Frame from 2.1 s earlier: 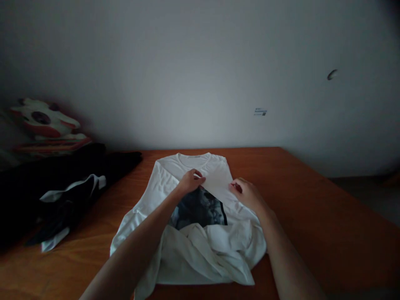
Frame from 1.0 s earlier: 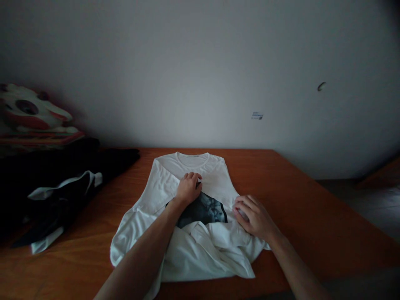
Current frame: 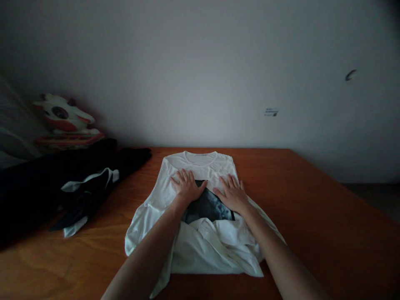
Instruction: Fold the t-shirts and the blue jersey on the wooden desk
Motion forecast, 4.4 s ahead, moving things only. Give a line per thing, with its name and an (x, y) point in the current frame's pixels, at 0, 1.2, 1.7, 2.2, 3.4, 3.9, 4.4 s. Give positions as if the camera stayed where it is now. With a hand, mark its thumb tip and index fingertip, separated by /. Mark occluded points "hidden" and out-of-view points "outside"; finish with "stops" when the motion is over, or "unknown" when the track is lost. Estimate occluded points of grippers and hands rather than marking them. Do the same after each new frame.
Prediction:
white t-shirt with dark print: (201, 212) (199, 212) (198, 212) (199, 202) (201, 203) (195, 215) (200, 199)
left hand: (207, 181)/(190, 171) (167, 231)/(159, 222) (161, 215)/(158, 216) (156, 182)/(160, 183) unknown
right hand: (214, 189)/(220, 177) (225, 210)/(232, 213) (233, 233)/(238, 229) (237, 183)/(236, 185) (232, 190)/(234, 191) (250, 211)/(248, 221) (239, 187)/(246, 179)

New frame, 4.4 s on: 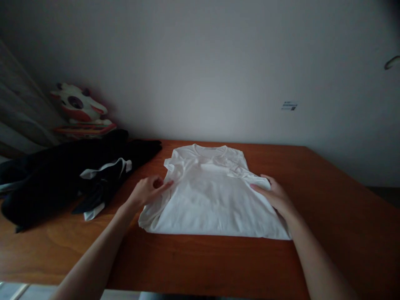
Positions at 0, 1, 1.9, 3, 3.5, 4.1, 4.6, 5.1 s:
white t-shirt with dark print: (211, 193) (213, 194) (208, 210) (206, 221) (205, 219) (207, 211) (206, 204) (207, 211)
right hand: (252, 183)/(258, 176) (265, 187)/(268, 183) (289, 248)/(282, 239) (254, 173)/(254, 170) (260, 174)/(254, 168) (255, 159)/(251, 152) (249, 193)/(244, 180) (252, 231)/(246, 213)

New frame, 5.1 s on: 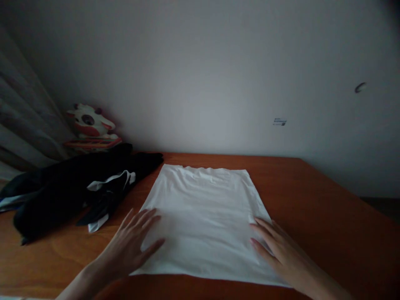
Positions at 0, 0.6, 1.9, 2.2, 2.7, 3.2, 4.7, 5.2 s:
white t-shirt with dark print: (208, 221) (205, 218) (204, 218) (204, 218) (201, 217) (201, 220) (260, 215) (261, 216)
left hand: (161, 236)/(165, 212) (200, 189)/(197, 181) (176, 179)/(173, 171) (175, 178)/(173, 172) (175, 178)/(174, 173) (142, 176)/(143, 179) (148, 180)/(148, 181) (184, 188)/(181, 189)
right hand: (251, 241)/(245, 224) (205, 191)/(207, 183) (234, 180)/(234, 174) (233, 180)/(235, 174) (211, 192)/(212, 180) (204, 213)/(195, 192) (227, 190)/(238, 179) (228, 189)/(237, 179)

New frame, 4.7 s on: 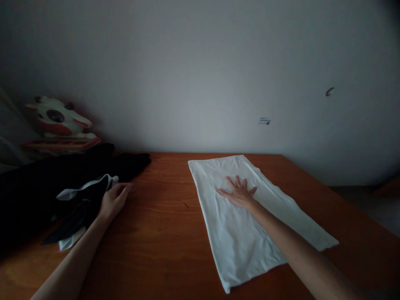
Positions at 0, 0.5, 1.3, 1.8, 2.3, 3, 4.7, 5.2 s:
white t-shirt with dark print: (250, 212) (255, 213) (283, 204) (297, 200) (283, 199) stops
black t-shirt with red logo and white trim: (91, 197) (91, 197) (91, 197) (91, 197) (91, 197) (91, 197) (183, 181) (178, 187)
left hand: (133, 185)/(132, 186) (173, 191)/(171, 192) (176, 196)/(174, 195) (178, 196)/(175, 196) (178, 196)/(176, 197) (171, 189)/(171, 192) (134, 171)/(144, 173) (162, 190)/(161, 176)

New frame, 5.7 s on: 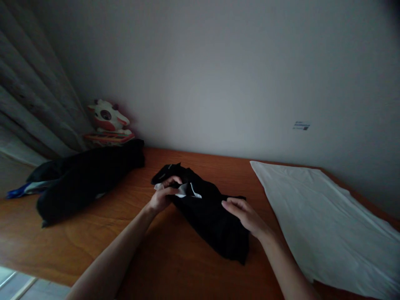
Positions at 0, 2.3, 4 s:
black t-shirt with red logo and white trim: (206, 210) (199, 197) (203, 198)
left hand: (176, 191)/(177, 183) (163, 166)/(166, 168) (177, 178)/(175, 170)
right hand: (222, 200)/(229, 213) (240, 182)/(239, 183) (247, 181)/(243, 182)

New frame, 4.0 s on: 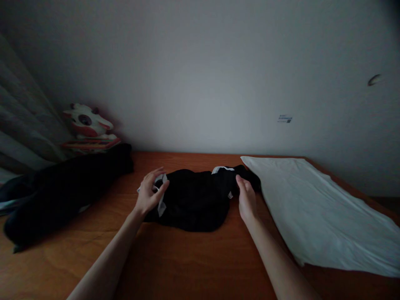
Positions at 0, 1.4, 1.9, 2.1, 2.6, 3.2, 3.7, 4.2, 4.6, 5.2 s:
black t-shirt with red logo and white trim: (197, 198) (196, 218) (190, 217) (190, 210) (195, 220) (196, 218) (197, 222) (195, 225) (197, 220) (197, 221)
right hand: (238, 176)/(235, 178) (235, 179)/(236, 177) (228, 185)/(230, 189) (244, 176)/(247, 176) (227, 195)/(229, 191) (240, 179)/(239, 180) (225, 192)/(228, 185) (226, 198)/(228, 197) (239, 178)/(242, 175) (240, 178)/(238, 176)

